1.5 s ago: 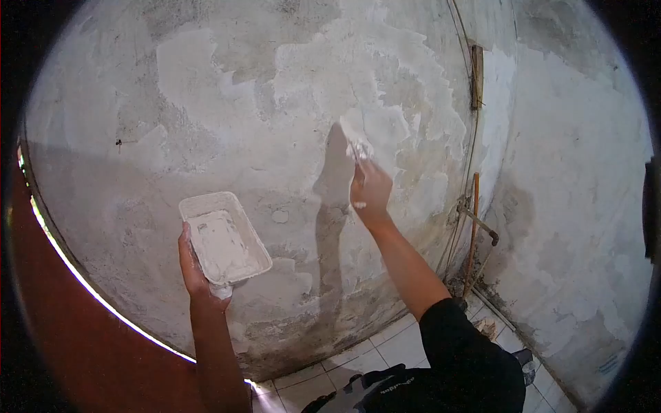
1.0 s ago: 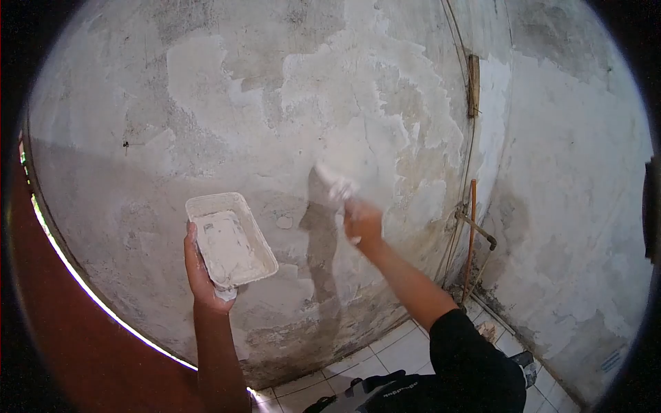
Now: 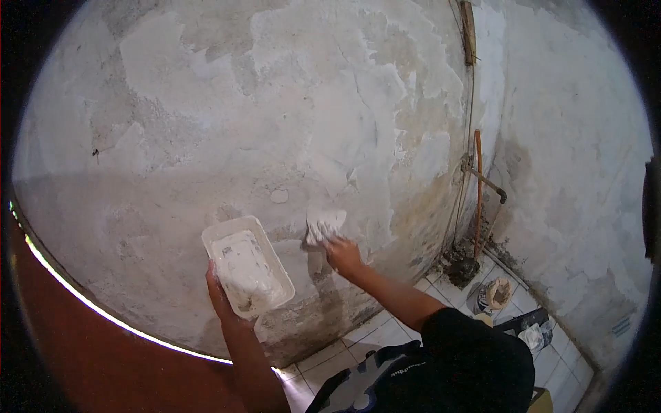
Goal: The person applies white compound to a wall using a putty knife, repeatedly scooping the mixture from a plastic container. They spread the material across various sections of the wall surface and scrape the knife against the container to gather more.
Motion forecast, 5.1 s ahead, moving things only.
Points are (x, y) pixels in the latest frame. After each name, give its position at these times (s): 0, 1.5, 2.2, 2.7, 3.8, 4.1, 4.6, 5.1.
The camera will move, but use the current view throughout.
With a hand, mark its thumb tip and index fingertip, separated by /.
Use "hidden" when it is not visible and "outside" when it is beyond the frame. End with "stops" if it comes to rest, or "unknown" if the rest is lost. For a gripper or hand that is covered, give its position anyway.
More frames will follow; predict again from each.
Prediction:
white plastic container: (248, 266) (264, 274) (268, 284) (262, 284) (253, 292) (265, 293) (259, 290) (260, 288)
red putty knife: (325, 226) (343, 227) (328, 230) (340, 225) (320, 254) (315, 262) (300, 275) (302, 286)
left hand: (209, 267)/(229, 247) (232, 274)/(248, 261) (234, 283)/(254, 268) (225, 288)/(243, 272) (229, 296)/(241, 284) (245, 296)/(251, 284) (240, 292)/(243, 281) (247, 289)/(238, 280)
right hand: (330, 250)/(322, 237) (352, 242)/(346, 231) (340, 244)/(328, 231) (348, 243)/(338, 232) (330, 257)/(328, 251) (323, 269)/(324, 258) (311, 290)/(311, 277) (308, 300)/(302, 288)

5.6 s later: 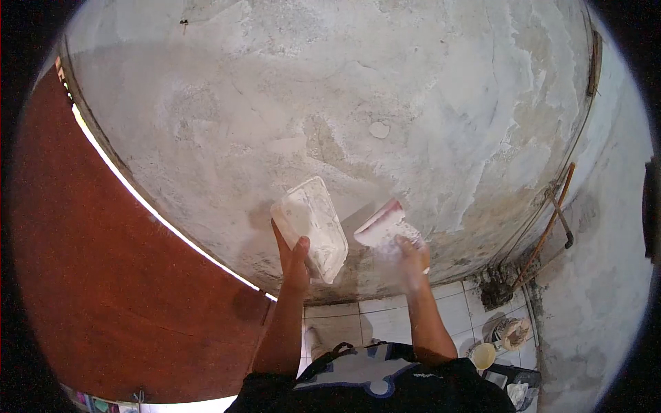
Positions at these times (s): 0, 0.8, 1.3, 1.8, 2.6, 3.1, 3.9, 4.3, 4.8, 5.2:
white plastic container: (311, 227) (331, 238) (319, 215) (342, 225) (334, 226) (306, 183) (186, 158) (130, 159) hidden hidden
red putty knife: (388, 230) (380, 231) (358, 240) (348, 241) (371, 219) (417, 135) (293, 80) (250, 37) outside (248, 90)
left hand: (301, 236)/(282, 212) (326, 260)/(306, 220) (289, 232)/(308, 207) (311, 225)/(327, 213) (301, 215)/(331, 204) (257, 174)/(291, 160) (141, 158)/(178, 141) (89, 168)/(121, 149) unknown
right hand: (395, 239)/(395, 231) (395, 238)/(393, 232) (374, 247)/(373, 237) (363, 242)/(360, 236) (387, 221)/(383, 211) (437, 135)/(431, 124) (321, 103)/(300, 84) (266, 63)/(247, 49) (290, 13)/(287, 4) (264, 109)/(256, 92)

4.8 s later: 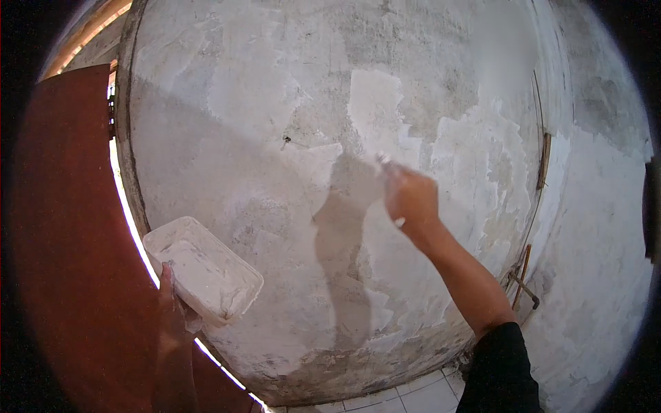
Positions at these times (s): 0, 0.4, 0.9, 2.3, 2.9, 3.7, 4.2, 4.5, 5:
white plastic container: hidden hidden hidden hidden (205, 283) (223, 290) (234, 294) (232, 297) (246, 288)
red putty knife: (380, 165) (332, 223) (327, 230) (377, 212) (371, 226) (386, 244) (357, 272) (443, 220) (368, 259)
right hand: (390, 181)/(385, 170) (346, 241)/(339, 226) (329, 243)/(318, 226) (381, 233)/(374, 211) (381, 248)/(375, 230) (386, 259)/(388, 245) (357, 282)/(355, 270) (440, 222)/(440, 228) (365, 274)/(360, 257)

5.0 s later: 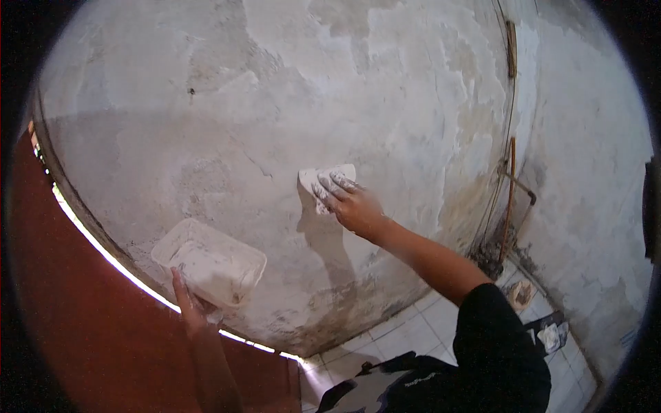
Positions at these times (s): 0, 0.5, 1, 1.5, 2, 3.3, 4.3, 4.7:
white plastic container: (210, 262) (207, 267) (196, 292) (203, 293) (205, 295) (215, 297) (233, 288) (235, 293)
red putty knife: (327, 185) (361, 107) (322, 211) (340, 226) (315, 173) (355, 242) (376, 209) (400, 219)
left hand: (172, 270)/(189, 261) (170, 277)/(184, 260) (165, 306)/(178, 289) (169, 301)/(181, 284) (179, 305)/(185, 286) (181, 304)/(191, 292) (199, 294)/(211, 285) (203, 300)/(217, 283)
right hand: (330, 203)/(317, 186) (361, 118)/(358, 104) (338, 223)/(317, 211) (346, 238)/(333, 225) (324, 189)/(311, 174) (364, 253)/(351, 240) (378, 207)/(387, 205) (401, 219)/(409, 218)

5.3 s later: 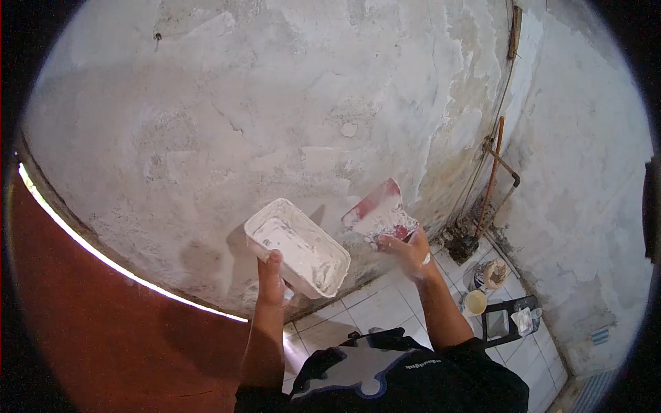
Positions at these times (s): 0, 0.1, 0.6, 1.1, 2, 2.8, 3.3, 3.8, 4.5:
white plastic container: (297, 248) (300, 251) (278, 250) (274, 254) (278, 256) (286, 240) (248, 242) (249, 252) (238, 269)
red putty knife: (379, 214) (370, 221) (348, 234) (334, 237) (338, 242) (331, 221) (339, 212) (301, 275) (287, 286)
left hand: (273, 252)/(274, 232) (282, 257)/(277, 235) (276, 267)/(249, 242) (279, 270)/(241, 243) (291, 277)/(240, 239) (294, 267)/(248, 235) (229, 262)/(223, 237) (238, 272)/(226, 224) (232, 284)/(216, 264)
right hand: (382, 238)/(382, 222) (371, 246)/(374, 230) (348, 258)/(349, 245) (340, 259)/(339, 248) (349, 269)/(346, 248) (338, 252)/(336, 232) (347, 226)/(349, 220) (302, 261)/(305, 248) (277, 269)/(272, 269)

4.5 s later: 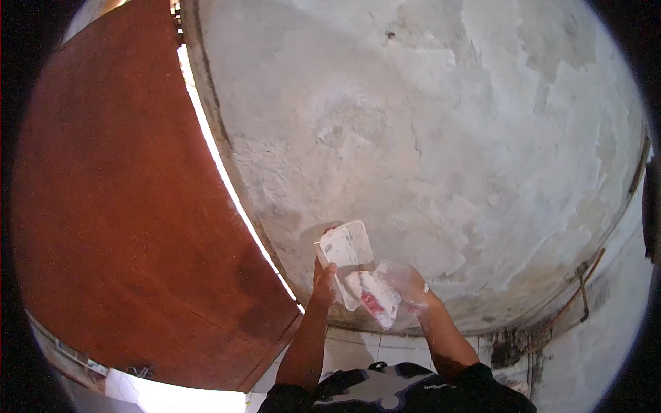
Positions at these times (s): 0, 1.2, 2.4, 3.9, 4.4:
white plastic container: (345, 256) (253, 258) (256, 256) (263, 243) (255, 244)
red putty knife: (379, 293) (336, 240) (368, 214) (350, 208) (362, 207)
left hand: (334, 264)/(327, 241) (238, 253)/(247, 246) (237, 249)/(252, 238) (237, 236)/(258, 227) (231, 240)/(250, 230)
right hand: (382, 276)/(375, 273) (326, 251)/(324, 237) (351, 238)/(352, 227) (342, 228)/(342, 206) (362, 217)/(365, 205)

